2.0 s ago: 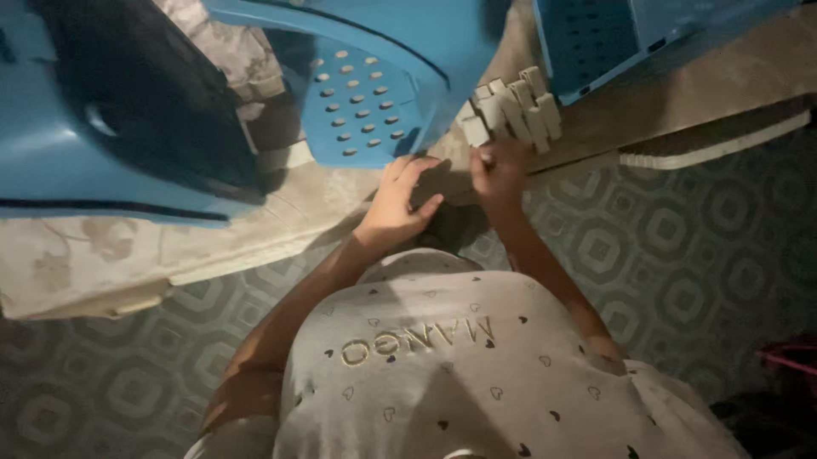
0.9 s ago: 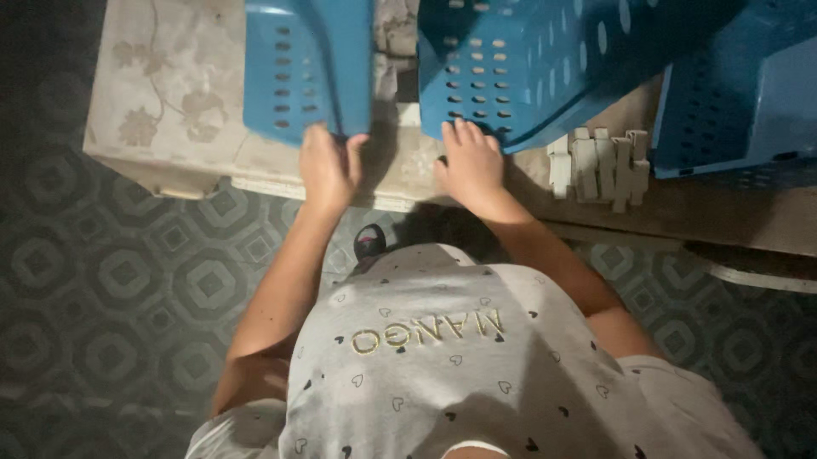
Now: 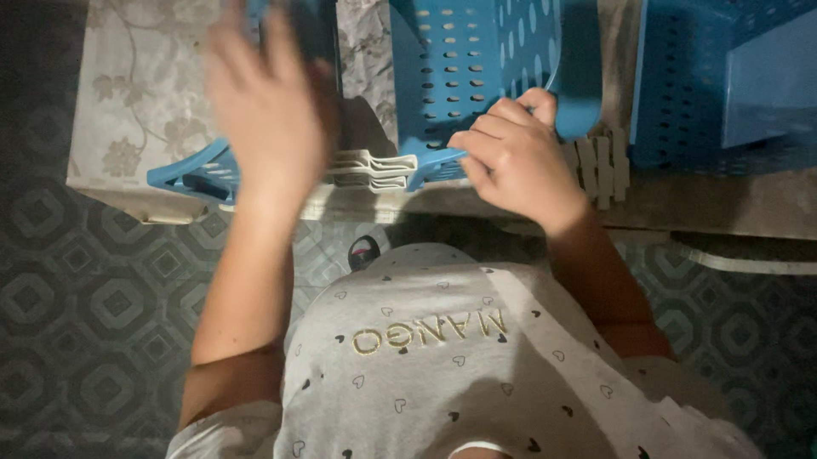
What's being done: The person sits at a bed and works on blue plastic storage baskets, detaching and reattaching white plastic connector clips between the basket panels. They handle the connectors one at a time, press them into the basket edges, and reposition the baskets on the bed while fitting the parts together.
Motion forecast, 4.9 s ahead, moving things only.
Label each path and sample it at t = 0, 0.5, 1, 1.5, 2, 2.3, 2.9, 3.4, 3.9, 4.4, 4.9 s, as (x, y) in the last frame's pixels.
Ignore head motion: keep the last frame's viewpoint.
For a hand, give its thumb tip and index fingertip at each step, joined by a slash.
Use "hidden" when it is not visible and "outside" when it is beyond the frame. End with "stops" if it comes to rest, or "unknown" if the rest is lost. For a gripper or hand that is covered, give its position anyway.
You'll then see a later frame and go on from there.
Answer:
blue plastic basket: (243, 108) (243, 108) (243, 108) (243, 108) (243, 108) (243, 108) (243, 108) (243, 108) (243, 108) (243, 108) (270, 95)
blue plastic basket: (495, 79) (490, 93) (499, 82) (510, 79) (500, 81) (498, 83) (502, 94) (503, 98) (506, 89) stops
white plastic connector clip: (370, 163) (358, 167) (361, 172) (374, 162) (363, 144) (363, 144) (363, 144) (363, 144) (363, 144) (363, 144) (350, 143)
white plastic connector clip: (373, 182) hidden hidden hidden (358, 167) (359, 167) (365, 172) (367, 177) (359, 182) (379, 196) (321, 166)
left hand: (338, 82)/(280, 15) (403, 193)/(401, 174) (419, 192)/(405, 180) (413, 199)/(420, 170) (401, 192)/(403, 169) (412, 185)/(403, 170) (412, 194)/(409, 179) (419, 190)/(404, 187) (417, 176)/(406, 143) (391, 202)/(389, 182) (330, 146)/(244, 102)
right hand: (462, 155)/(457, 147) (424, 194)/(427, 166) (440, 193)/(441, 173) (448, 182)/(453, 163) (434, 168)/(435, 141) (432, 167)/(432, 140) (438, 175)/(439, 153) (444, 172)/(447, 152) (459, 168)/(465, 145) (447, 174)/(451, 134) (369, 178)/(369, 129)

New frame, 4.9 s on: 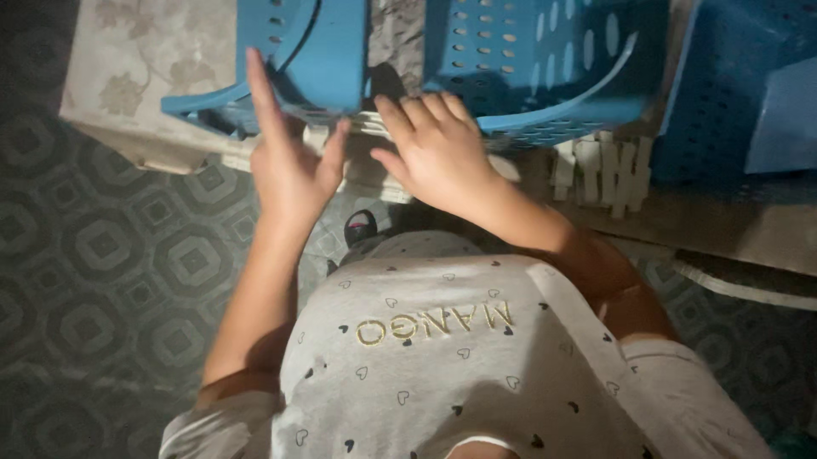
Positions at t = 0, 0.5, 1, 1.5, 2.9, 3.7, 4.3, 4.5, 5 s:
blue plastic basket: (291, 66) (276, 54) (300, 49) (300, 49) outside outside outside outside (182, 34)
blue plastic basket: (543, 70) (543, 70) (543, 70) (543, 70) (539, 18) (511, 15) outside outside (531, 37)
white plastic connector clip: (373, 124) (422, 154) (463, 180) (543, 164) hidden hidden hidden hidden hidden
white plastic connector clip: (332, 142) (258, 98) (373, 173) (505, 167) hidden hidden hidden hidden hidden
left hand: (343, 121)/(253, 68) (303, 93)/(226, 39) (375, 186)/(382, 155) (479, 228)/(496, 226) outside (332, 133)/(317, 126) outside/(219, 6) (199, 70)/(203, 21) (277, 147)/(277, 123)
right hand: (381, 157)/(384, 105) (403, 158)/(360, 126) (454, 195)/(454, 166) (531, 194)/(518, 172) (546, 44)/outside (478, 132)/(549, 101) outside (531, 30)/outside (443, 151)/(442, 155)

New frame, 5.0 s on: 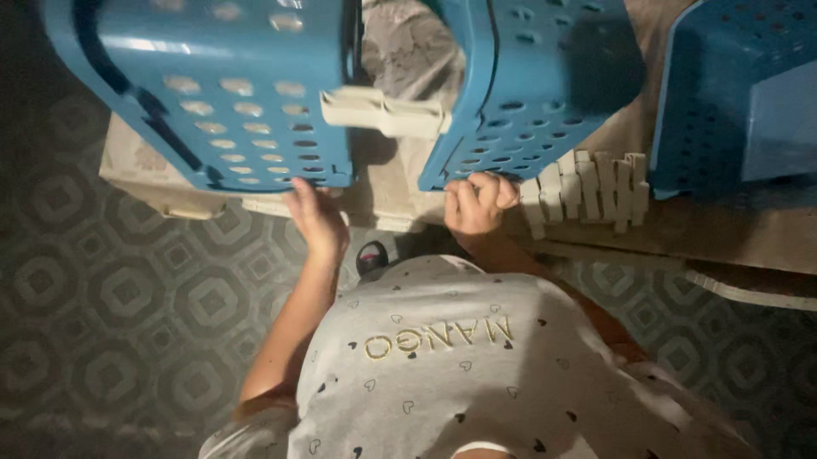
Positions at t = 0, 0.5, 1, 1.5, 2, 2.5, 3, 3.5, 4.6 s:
blue plastic basket: (217, 89) (221, 110) (215, 120) (215, 120) (219, 126) (227, 124) (249, 116) (288, 110) (234, 94)
blue plastic basket: (530, 87) (498, 97) (493, 99) (505, 88) (517, 92) (515, 84) (541, 74) stops
white plastic connector clip: (383, 113) (383, 113) (372, 151) (360, 160) (373, 170) (364, 149) (371, 152) (376, 152) (543, 203)
left hand: (297, 186)/(297, 164) (327, 186)/(317, 181) (398, 175)/(387, 127) (419, 178)/(400, 167) (392, 181)/(365, 146) (384, 167)/(362, 117) (341, 186)/(316, 125) (374, 167)/(317, 105) (467, 225)/(471, 202)
right hand: (452, 187)/(451, 191) (432, 198)/(436, 190) (420, 177)/(399, 109) (421, 173)/(421, 142) (438, 177)/(430, 135) (442, 149)/(421, 108) (440, 159)/(411, 106) (366, 168)/(387, 151) (533, 216)/(551, 206)

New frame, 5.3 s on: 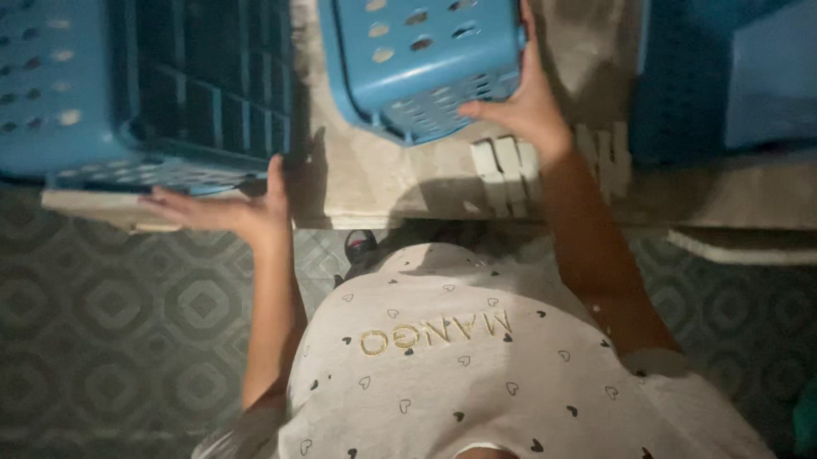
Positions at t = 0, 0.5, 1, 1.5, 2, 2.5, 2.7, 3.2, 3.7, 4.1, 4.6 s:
blue plastic basket: (140, 96) outside (61, 17) hidden hidden hidden hidden hidden hidden hidden hidden
blue plastic basket: (424, 66) (238, 64) (330, 72) stops
blue plastic basket: (728, 79) (728, 79) (728, 79) (728, 79) (807, 119) outside outside stops
white plastic connector clip: hidden hidden hidden hidden (516, 130) (516, 130) (509, 128) (548, 119) (612, 134) (618, 137) (615, 129)
left hand: (274, 161)/(172, 201) (196, 144)/(75, 140) (300, 205)/(286, 188) (552, 214)/(563, 195) (550, 187)/(562, 166) (542, 176)/(546, 125) (532, 162)/(530, 107) (561, 126)/(547, 79) (601, 145)/(579, 97) (602, 148)/(594, 107) (579, 139)/(575, 110)
right hand: (462, 117)/(519, 4) (320, 155)/(366, 72) (439, 162)/(500, 106) (629, 204)/(695, 191) (713, 159)/outside (655, 163)/(666, 145) (723, 167)/(748, 138) (770, 163)/outside (676, 165)/(697, 127) (687, 144)/(701, 136) (698, 130)/(706, 107)

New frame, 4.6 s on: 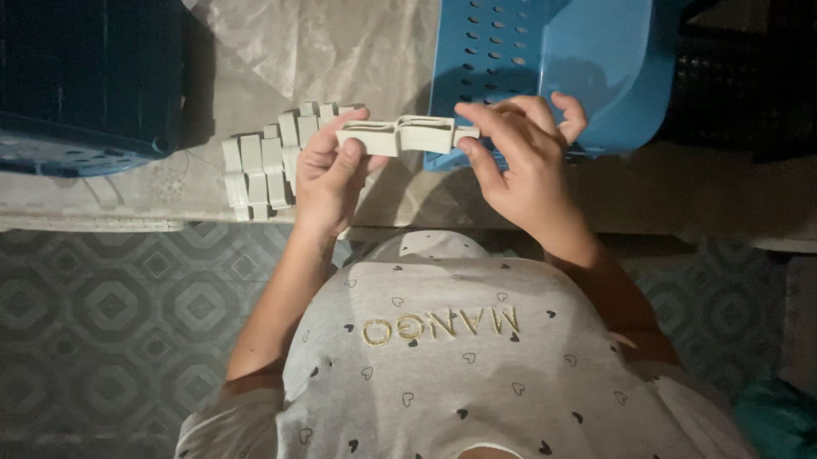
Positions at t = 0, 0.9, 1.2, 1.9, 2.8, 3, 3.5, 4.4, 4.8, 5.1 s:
blue plastic basket: (551, 77) (551, 77) (551, 77) (533, 76) (532, 75) (534, 79) (518, 78) (502, 87) (498, 101) (500, 102)
white plastic connector clip: (403, 135) (401, 166) (403, 154) (410, 168) (399, 146) (398, 149) (392, 157) (368, 155) stops
left hand: (355, 143)/(360, 112) (367, 170)/(368, 133) (368, 176)/(356, 119) (407, 184)/(403, 139) (401, 159)/(423, 127) (405, 162)/(425, 128) (420, 162)/(440, 126) (362, 131)/(384, 131) (352, 182)/(345, 147) (346, 154)/(330, 120)
right hand: (460, 139)/(459, 114) (421, 180)/(419, 141) (443, 166)/(429, 121) (433, 174)/(429, 149) (472, 155)/(487, 133) (470, 157)/(488, 140) (460, 158)/(482, 144) (438, 159)/(452, 144) (445, 163)/(454, 144) (449, 158)/(460, 141)

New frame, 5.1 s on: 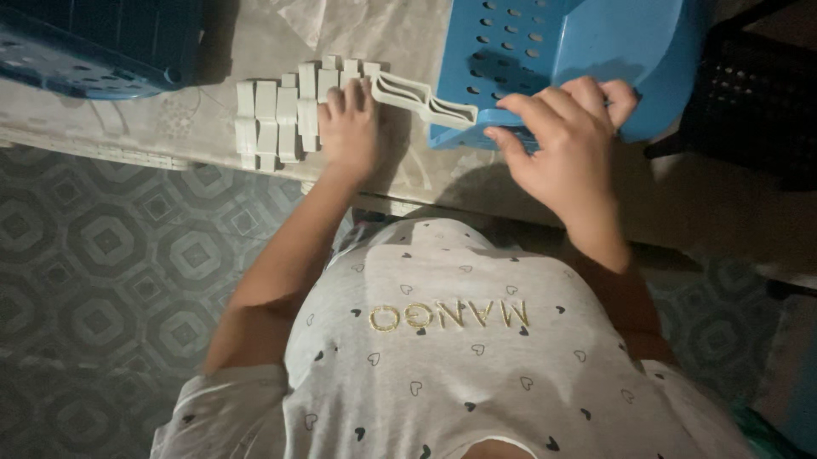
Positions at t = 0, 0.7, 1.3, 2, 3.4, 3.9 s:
white plastic connector clip: (369, 89) (385, 131) (385, 135) (399, 130) stops
left hand: (373, 119)/(362, 80) (400, 144)/(404, 120) (390, 129)/(389, 113) (390, 132)/(391, 110) (381, 125)/(387, 116) (391, 133)/(387, 119)
right hand: (492, 132)/(508, 115) (509, 135)/(522, 113) (511, 136)/(523, 114) stops

